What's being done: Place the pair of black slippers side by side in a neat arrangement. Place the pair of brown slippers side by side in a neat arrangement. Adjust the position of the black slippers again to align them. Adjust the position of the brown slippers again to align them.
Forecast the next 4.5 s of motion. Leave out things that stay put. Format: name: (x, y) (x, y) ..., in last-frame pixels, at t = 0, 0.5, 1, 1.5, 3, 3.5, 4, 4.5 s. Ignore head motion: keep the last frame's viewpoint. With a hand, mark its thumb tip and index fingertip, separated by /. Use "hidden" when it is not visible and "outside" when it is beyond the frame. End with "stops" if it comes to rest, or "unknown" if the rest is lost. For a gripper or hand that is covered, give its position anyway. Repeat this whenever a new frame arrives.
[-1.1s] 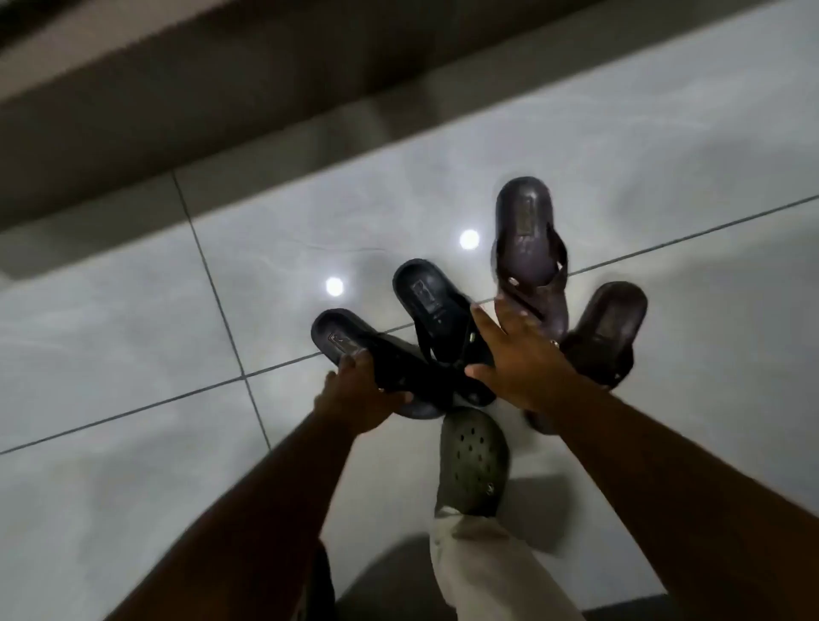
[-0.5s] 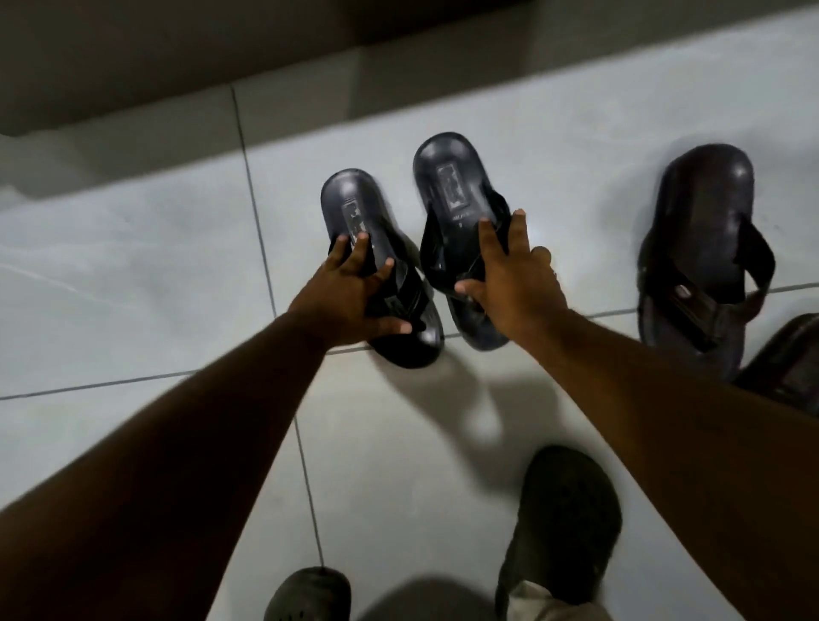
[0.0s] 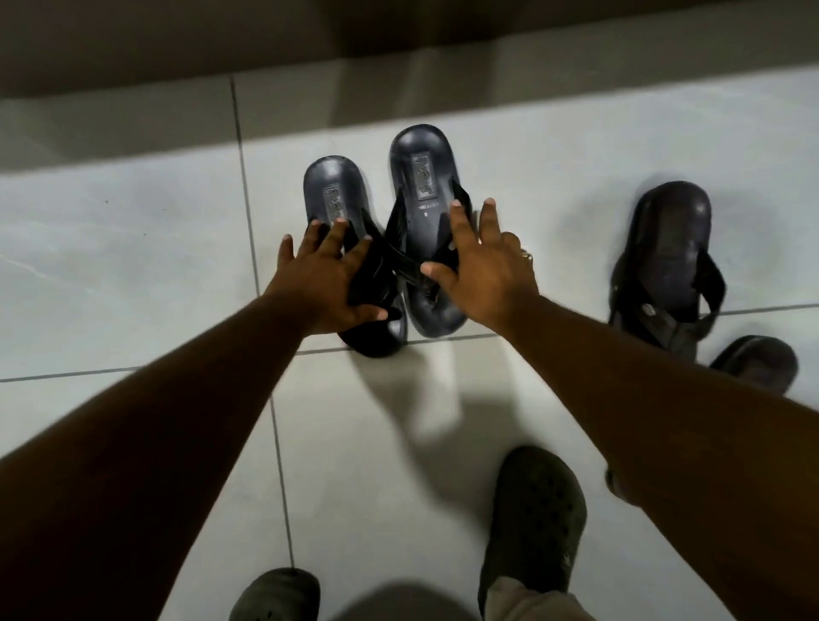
black slipper: (353, 256) (347, 232) (347, 232) (347, 232) (132, 254) (89, 263) (154, 242) hidden
black slipper: (429, 230) (427, 217) (427, 217) (427, 217) (241, 252) (221, 263) (227, 270) (227, 270)
brown slipper: (665, 274) (665, 274) (658, 277) (627, 213) (624, 221) (624, 221) (624, 221) (745, 209)
brown slipper: (732, 382) (742, 428) (784, 375) (742, 202) hidden (545, 188) (767, 173) outside
left hand: (389, 310)/(369, 230) (675, 354)/(689, 261) (674, 333)/(686, 270) (652, 266)/(657, 201) (182, 307)/(179, 240) (145, 318)/(123, 237) (562, 261)/(511, 179) (781, 248)/(756, 198)
right hand: (440, 266)/(472, 205) (718, 431)/(782, 401) (749, 392)/(791, 363) (699, 255)/(758, 177) (197, 275)/(210, 230) (189, 329)/(191, 249) (666, 244)/(725, 172) outside

